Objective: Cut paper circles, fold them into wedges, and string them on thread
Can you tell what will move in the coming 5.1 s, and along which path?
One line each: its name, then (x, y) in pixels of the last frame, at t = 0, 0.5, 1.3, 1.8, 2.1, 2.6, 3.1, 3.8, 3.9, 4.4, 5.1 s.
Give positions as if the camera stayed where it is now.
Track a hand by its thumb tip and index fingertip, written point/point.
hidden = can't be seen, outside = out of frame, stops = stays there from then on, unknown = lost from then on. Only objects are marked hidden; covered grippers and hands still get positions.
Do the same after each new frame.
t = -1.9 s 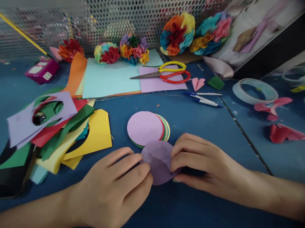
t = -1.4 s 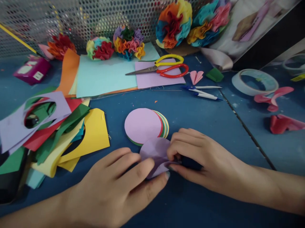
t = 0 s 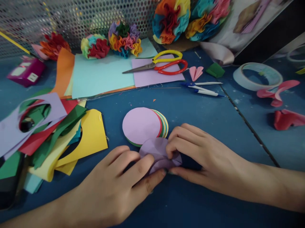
purple paper circle: (159, 156) (159, 155) (159, 153) (159, 155) (158, 157) (163, 156) (166, 155) (160, 180) (160, 184) (157, 176) (158, 171)
left hand: (148, 178)/(165, 170) (145, 178)/(164, 169) (151, 185)/(162, 170) (155, 208)/(154, 177) (153, 219)/(146, 190) (163, 203)/(168, 172) (167, 195)/(178, 167) (158, 161)/(164, 146) (156, 160)/(165, 147) (149, 164)/(165, 158) (146, 164)/(164, 152)
right hand: (169, 161)/(172, 160) (167, 162)/(170, 159) (168, 161)/(171, 160) (171, 161)/(169, 160) (169, 161)/(172, 162) (186, 146)/(176, 152) (186, 143)/(174, 151) (180, 175)/(180, 183) (181, 180)/(180, 183) (189, 181)/(173, 170) (188, 179)/(175, 166)

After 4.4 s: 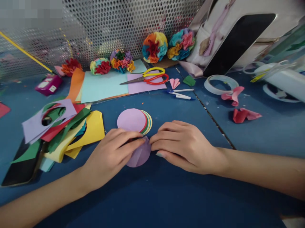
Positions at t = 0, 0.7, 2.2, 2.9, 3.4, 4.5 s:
left hand: (134, 146)/(146, 141) (132, 147)/(145, 137) (137, 156)/(149, 148) (138, 163)/(150, 154) (141, 167)/(152, 156) (142, 170)/(150, 152)
right hand: (156, 150)/(151, 150) (156, 149)/(153, 148) (162, 120)/(160, 138) (161, 117)/(163, 138) (160, 118)/(161, 139) (160, 120)/(163, 140)

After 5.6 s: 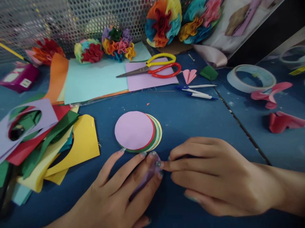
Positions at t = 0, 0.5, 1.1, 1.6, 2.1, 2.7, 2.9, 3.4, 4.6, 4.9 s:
purple paper circle: (148, 176) (147, 176) (147, 178) (147, 178) (148, 178) (148, 180) (147, 179) (146, 192) (149, 184) (156, 190)
right hand: (181, 192)/(172, 185) (180, 184)/(171, 179) (179, 186)/(172, 181) (179, 185)/(172, 181) (176, 185)/(170, 180) (177, 189)/(171, 183) (180, 191)/(172, 183) (182, 222)/(158, 200) (187, 170)/(160, 175) (183, 193)/(155, 191)

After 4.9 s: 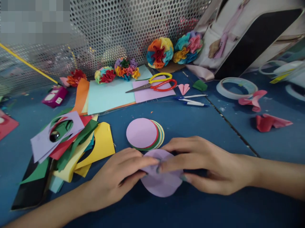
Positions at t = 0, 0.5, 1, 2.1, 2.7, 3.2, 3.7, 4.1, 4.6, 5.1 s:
purple paper circle: (162, 173) (161, 152) (167, 158) (172, 171) (173, 173) (173, 173) (173, 173) (171, 171) stops
left hand: (145, 168)/(157, 162) (143, 171)/(157, 166) (150, 191)/(164, 183) (148, 193)/(162, 192) (144, 190)/(159, 191) (144, 193)/(158, 193) (144, 193)/(156, 193) (144, 200)/(157, 198) (144, 195)/(158, 194) (145, 197)/(159, 192)
right hand: (181, 172)/(161, 173) (176, 153)/(158, 154) (179, 157)/(162, 153) (180, 179)/(169, 177) (174, 185)/(165, 182) (173, 183)/(163, 182) (183, 196)/(155, 192) (183, 193)/(154, 176) (184, 195)/(156, 174) (188, 186)/(175, 176)

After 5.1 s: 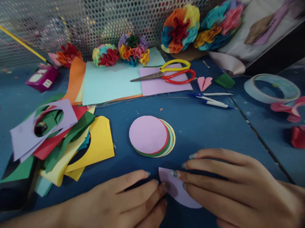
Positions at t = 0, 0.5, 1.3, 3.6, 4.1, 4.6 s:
purple paper circle: (182, 188) (183, 190) (183, 185) (187, 196) (186, 195) (203, 190)
right hand: (214, 223)/(187, 194) outside/(169, 185) (213, 194)/(192, 185) (219, 173)/(195, 181) (190, 225)/(183, 190) (210, 191)/(206, 186)

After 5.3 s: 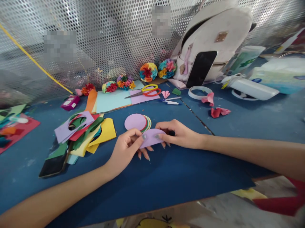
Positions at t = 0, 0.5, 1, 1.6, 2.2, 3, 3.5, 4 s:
left hand: (150, 134)/(144, 142) (155, 143)/(151, 145) (152, 138)/(151, 139) (149, 136)/(147, 138) (152, 137)/(148, 133) (158, 145)/(153, 136) (153, 138)/(152, 138) (156, 143)/(149, 140)
right hand: (155, 137)/(158, 140) (155, 138)/(167, 143) (160, 129)/(160, 124) (156, 142)/(157, 134) (156, 138)/(153, 137) (153, 140)/(155, 139) (153, 143)/(150, 129) (153, 144)/(148, 134)

